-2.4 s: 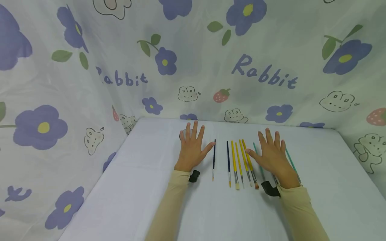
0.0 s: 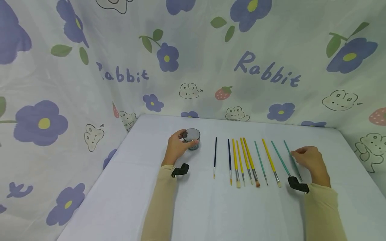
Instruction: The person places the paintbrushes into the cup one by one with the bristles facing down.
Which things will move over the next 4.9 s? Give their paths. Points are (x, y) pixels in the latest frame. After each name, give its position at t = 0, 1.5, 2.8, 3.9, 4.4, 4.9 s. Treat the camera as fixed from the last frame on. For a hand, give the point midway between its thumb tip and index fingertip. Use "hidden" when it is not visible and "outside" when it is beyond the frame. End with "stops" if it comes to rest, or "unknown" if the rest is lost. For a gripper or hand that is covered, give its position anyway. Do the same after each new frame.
teal paintbrush: (293, 161) (293, 163) (288, 149) (249, 137) (241, 128) (226, 122)
right hand: (290, 154) (291, 161) (285, 146) (250, 131) (238, 126) (222, 122)

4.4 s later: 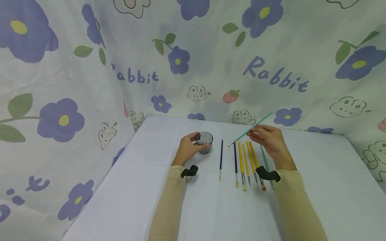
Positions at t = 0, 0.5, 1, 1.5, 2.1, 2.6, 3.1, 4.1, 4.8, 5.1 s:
teal paintbrush: (250, 130) (235, 124) (224, 124) (218, 128) (214, 132) (212, 134) (215, 134) stops
right hand: (247, 128) (231, 123) (219, 124) (213, 127) (208, 131) (208, 131) (214, 130) (263, 132) (280, 144) (280, 149)

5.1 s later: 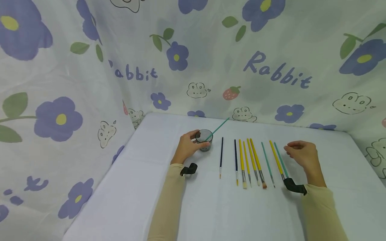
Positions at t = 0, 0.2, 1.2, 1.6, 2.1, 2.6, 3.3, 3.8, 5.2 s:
teal paintbrush: (283, 164) (283, 164) (286, 166) (288, 166) (286, 159) (283, 153) (267, 142) (256, 133) (229, 122)
right hand: (281, 147) (279, 149) (279, 161) (281, 162) (280, 155) (279, 145) (267, 135) (255, 128) (227, 120)

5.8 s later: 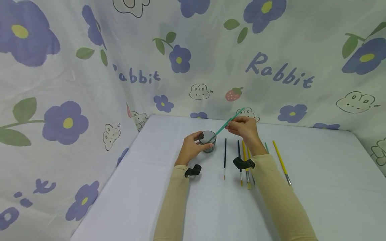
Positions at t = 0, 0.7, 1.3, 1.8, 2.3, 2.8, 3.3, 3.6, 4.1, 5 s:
teal paintbrush: (226, 125) (216, 130) stops
right hand: (224, 122) (220, 125) (225, 125) (238, 126) (264, 133) (275, 139) (275, 148) (275, 153) (275, 158) (277, 153)

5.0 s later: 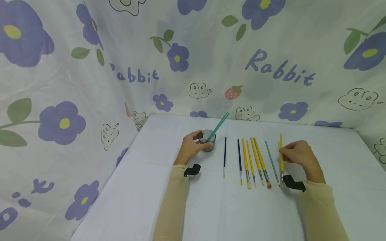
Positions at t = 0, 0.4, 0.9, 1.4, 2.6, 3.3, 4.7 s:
yellow flat paintbrush: (282, 159) (274, 151) (263, 134) (249, 127) (227, 123) (222, 126) (217, 130)
right hand: (277, 151) (272, 142) (262, 130) (248, 123) (224, 119) (218, 124) (247, 126)

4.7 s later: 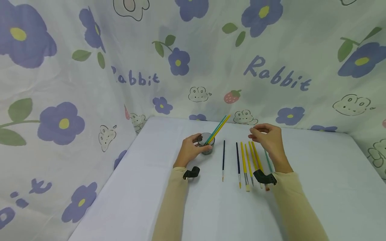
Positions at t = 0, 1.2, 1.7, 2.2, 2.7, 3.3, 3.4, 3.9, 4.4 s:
thin teal paintbrush: (270, 167) (270, 167) (270, 167) (274, 164) (273, 164) (269, 156) (267, 155) (259, 145) (245, 134)
right hand: (246, 129) (262, 143) (263, 153) (265, 161) (265, 161) (264, 149) (264, 148) (262, 142) (255, 134)

